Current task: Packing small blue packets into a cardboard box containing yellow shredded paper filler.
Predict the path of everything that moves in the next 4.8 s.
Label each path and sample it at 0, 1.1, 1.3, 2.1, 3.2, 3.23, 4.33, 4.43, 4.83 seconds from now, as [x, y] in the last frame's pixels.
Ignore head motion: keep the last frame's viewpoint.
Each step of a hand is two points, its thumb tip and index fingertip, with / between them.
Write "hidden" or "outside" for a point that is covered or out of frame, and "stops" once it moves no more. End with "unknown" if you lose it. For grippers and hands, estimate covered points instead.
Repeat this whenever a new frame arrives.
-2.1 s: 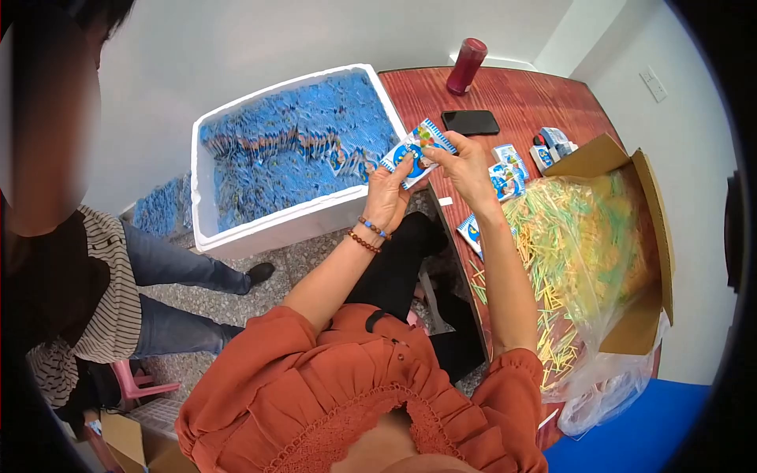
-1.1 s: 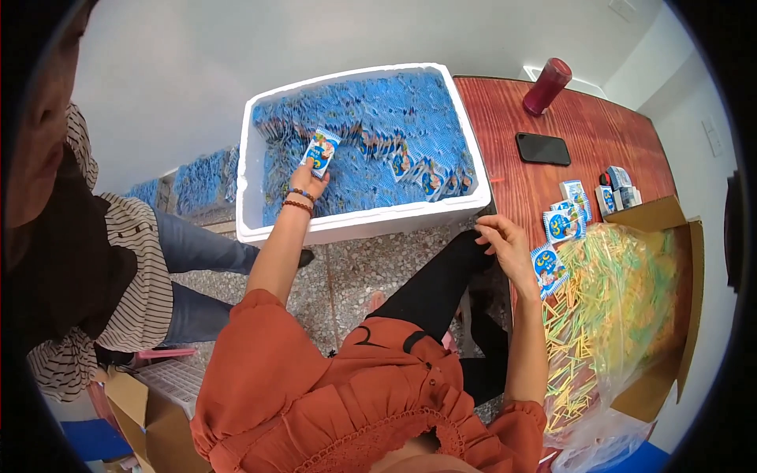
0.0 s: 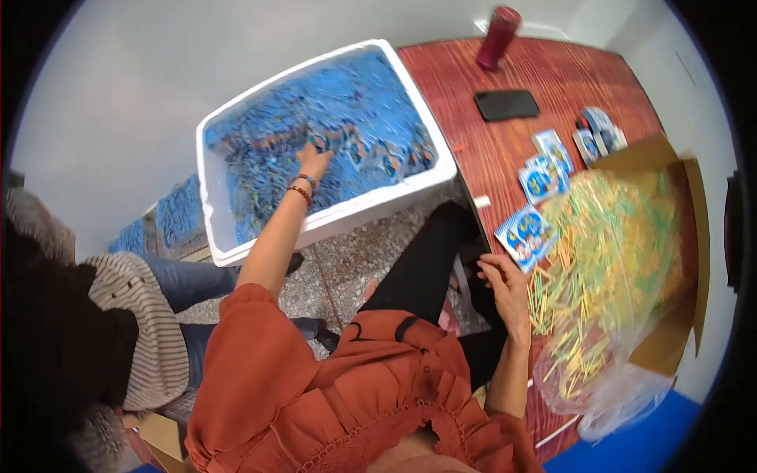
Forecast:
blue and white packet: [526, 236] [539, 243] [538, 250] [498, 258] [490, 241] [489, 241] [479, 234] [479, 235] [484, 237]
left hand: [324, 147]/[315, 144] [519, 207]/[520, 199] [524, 222]/[526, 222] [480, 232]/[483, 230] [466, 214]/[472, 228] [466, 215]/[472, 228] [456, 216]/[463, 225] [457, 216]/[465, 225] [462, 217]/[469, 226]
right hand: [487, 267]/[482, 259] [550, 233]/[550, 238] [539, 243]/[539, 237] [502, 248]/[499, 255] [526, 297]/[542, 289] [524, 295]/[544, 286] [561, 281]/[561, 286] [567, 282]/[566, 280] [584, 288]/[580, 283]

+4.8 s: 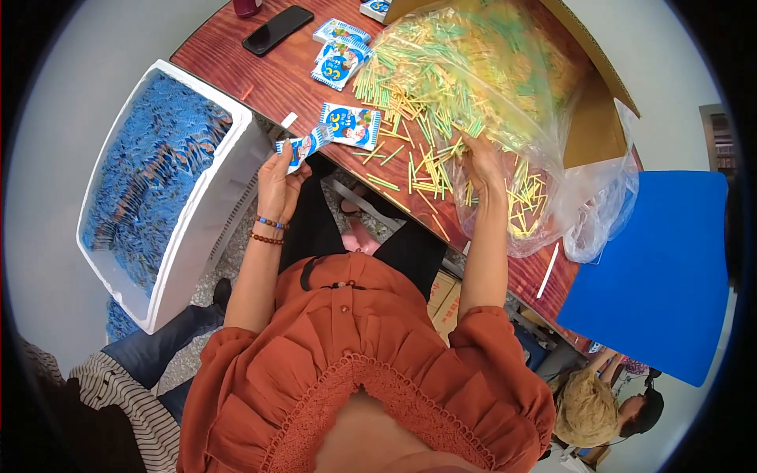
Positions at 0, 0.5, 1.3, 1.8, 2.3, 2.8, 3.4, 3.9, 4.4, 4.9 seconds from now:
blue and white packet: [303, 147] [331, 140] [326, 143] [418, 101] [364, 88] [344, 103] [335, 95] [323, 81] [342, 69] [327, 76]
bunch of green and yellow sticks: [466, 135] [463, 127] [440, 136] [388, 150] [447, 106] [407, 77] [359, 73] hidden hidden hidden
left hand: [286, 146]/[299, 148] [309, 139]/[323, 144] [305, 141]/[319, 146] [396, 88]/[399, 101] [338, 86]/[358, 95] [323, 97]/[346, 96] [316, 94]/[337, 87] [309, 90]/[322, 80] [310, 84]/[312, 82] [318, 78]/[310, 79]
right hand: [466, 133]/[461, 131] [463, 125]/[459, 124] [441, 142]/[446, 141] [382, 153]/[380, 157] [429, 97]/[403, 106] [411, 64]/[368, 55] [368, 65]/[357, 50] [342, 75]/[352, 51] [355, 58]/[358, 58] [351, 71]/[366, 59]

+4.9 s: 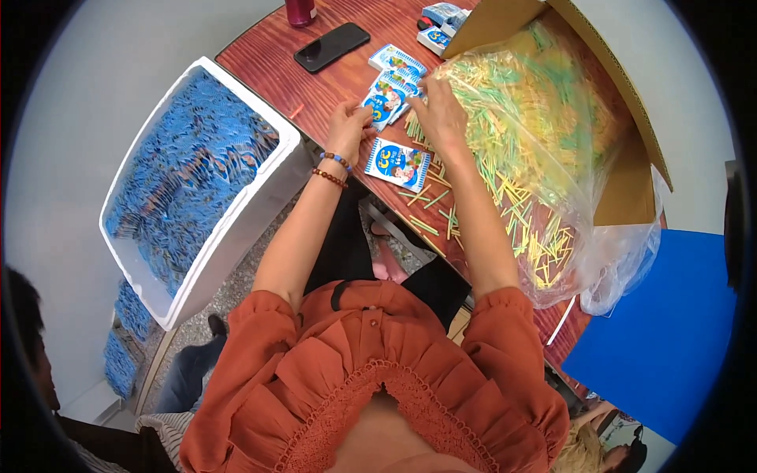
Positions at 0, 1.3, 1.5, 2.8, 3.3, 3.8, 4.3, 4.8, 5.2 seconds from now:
blue and white packet: [397, 164] [400, 172] [403, 182] [398, 178] [400, 181] [400, 177] [410, 181] [515, 161] [458, 130]
bunch of green and yellow sticks: hidden hidden hidden hidden hidden hidden [534, 172] [485, 194] [498, 174]
left hand: [371, 107]/[362, 104] [389, 161]/[394, 157] [396, 168]/[401, 166] [383, 164]/[394, 175] [384, 166]/[394, 177] [384, 165]/[394, 175] [395, 170]/[405, 178] [507, 142]/[506, 149] [445, 125]/[466, 136]
right hand: [405, 106]/[421, 94] [419, 175]/[414, 173] [422, 180]/[417, 174] [522, 173]/[519, 171] [502, 152]/[512, 153] [516, 161]/[515, 167] [528, 167]/[522, 172] [477, 194]/[470, 198] [499, 166]/[485, 163]

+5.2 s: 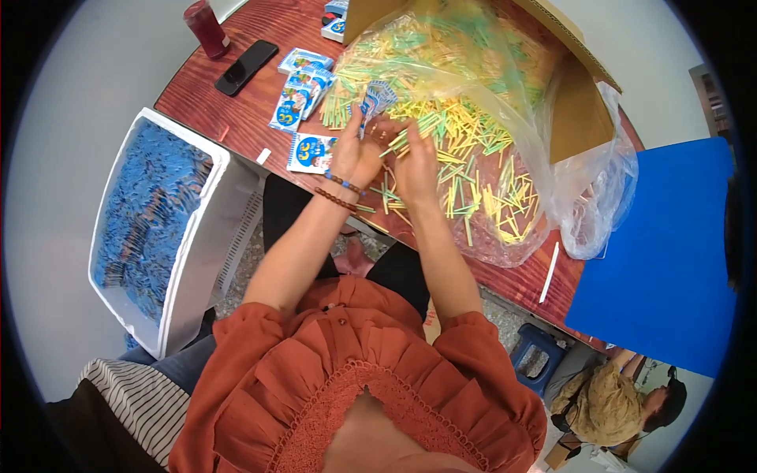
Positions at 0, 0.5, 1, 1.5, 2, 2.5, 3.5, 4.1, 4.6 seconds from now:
blue and white packet: [373, 104] [349, 106] [340, 128] [342, 116] [338, 106] [314, 102] [249, 122] [295, 101] [286, 106]
bunch of green and yellow sticks: [418, 132] [402, 128] [389, 104] [367, 103] hidden hidden hidden hidden hidden
left hand: [354, 102]/[381, 107] [334, 108]/[355, 106] [322, 123]/[337, 122] [323, 114]/[339, 110] [323, 104]/[340, 94] [302, 108]/[311, 96] [250, 123]/[258, 112] [292, 117]/[286, 111] [315, 137]/[302, 133]
right hand: [415, 125]/[401, 125] [398, 116]/[379, 113] [383, 97]/[354, 86] [375, 89]/[360, 70] [377, 63]/[361, 49] [359, 73]/[351, 69] [273, 107]/[282, 111] [343, 89]/[354, 94] [376, 137]/[382, 128]

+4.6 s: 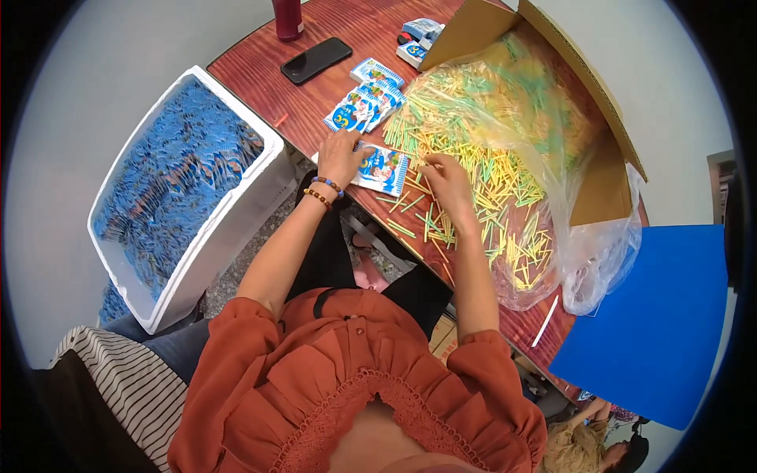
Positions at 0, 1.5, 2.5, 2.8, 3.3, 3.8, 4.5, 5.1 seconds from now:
blue and white packet: [380, 168] [398, 165] [406, 174] [401, 172] [392, 168] [407, 165] [412, 163] [401, 160]
bunch of yellow sticks: hidden hidden hidden hidden hidden [502, 171] [463, 141] [452, 140]
left hand: [368, 151]/[356, 144] [366, 146]/[373, 153] [367, 154]/[377, 163] [363, 154]/[375, 164] [355, 151]/[367, 160] [379, 151]/[388, 162] [385, 149]/[395, 152] [383, 146]/[395, 151]
right hand: [427, 167]/[432, 160] [423, 161]/[419, 156] [446, 189]/[442, 181] [503, 171]/[507, 179] [497, 178]/[504, 181] [504, 168]/[494, 168] [460, 136]/[445, 133] [448, 134]/[434, 126]

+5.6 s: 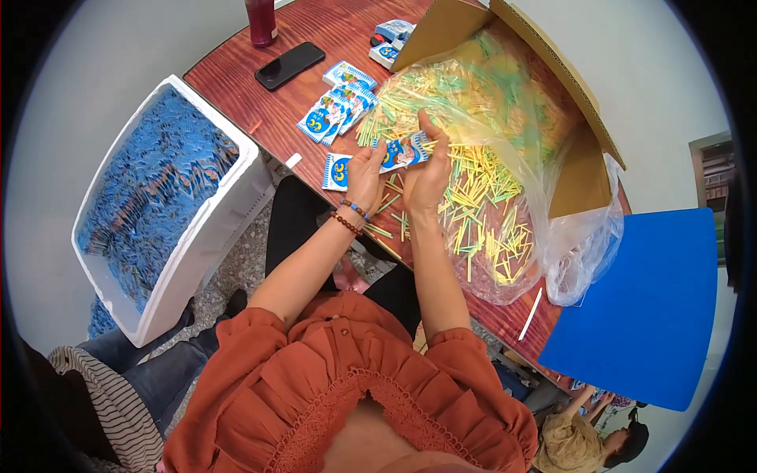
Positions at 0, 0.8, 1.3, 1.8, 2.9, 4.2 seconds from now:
blue and white packet: [402, 153] [385, 131] [320, 122] stops
blue and white packet: [339, 173] [339, 173] [339, 173] [342, 170] [354, 146] [379, 163]
left hand: [380, 141]/[390, 146] [364, 125]/[373, 121] [294, 128]/[293, 125] [302, 133]/[303, 130] [345, 136]/[347, 130] [336, 152]/[350, 161]
right hand: [440, 135]/[423, 119] [404, 132]/[398, 126] [337, 112]/[343, 123] [364, 165]/[372, 162] [370, 144]/[368, 144] [465, 161]/[462, 159]

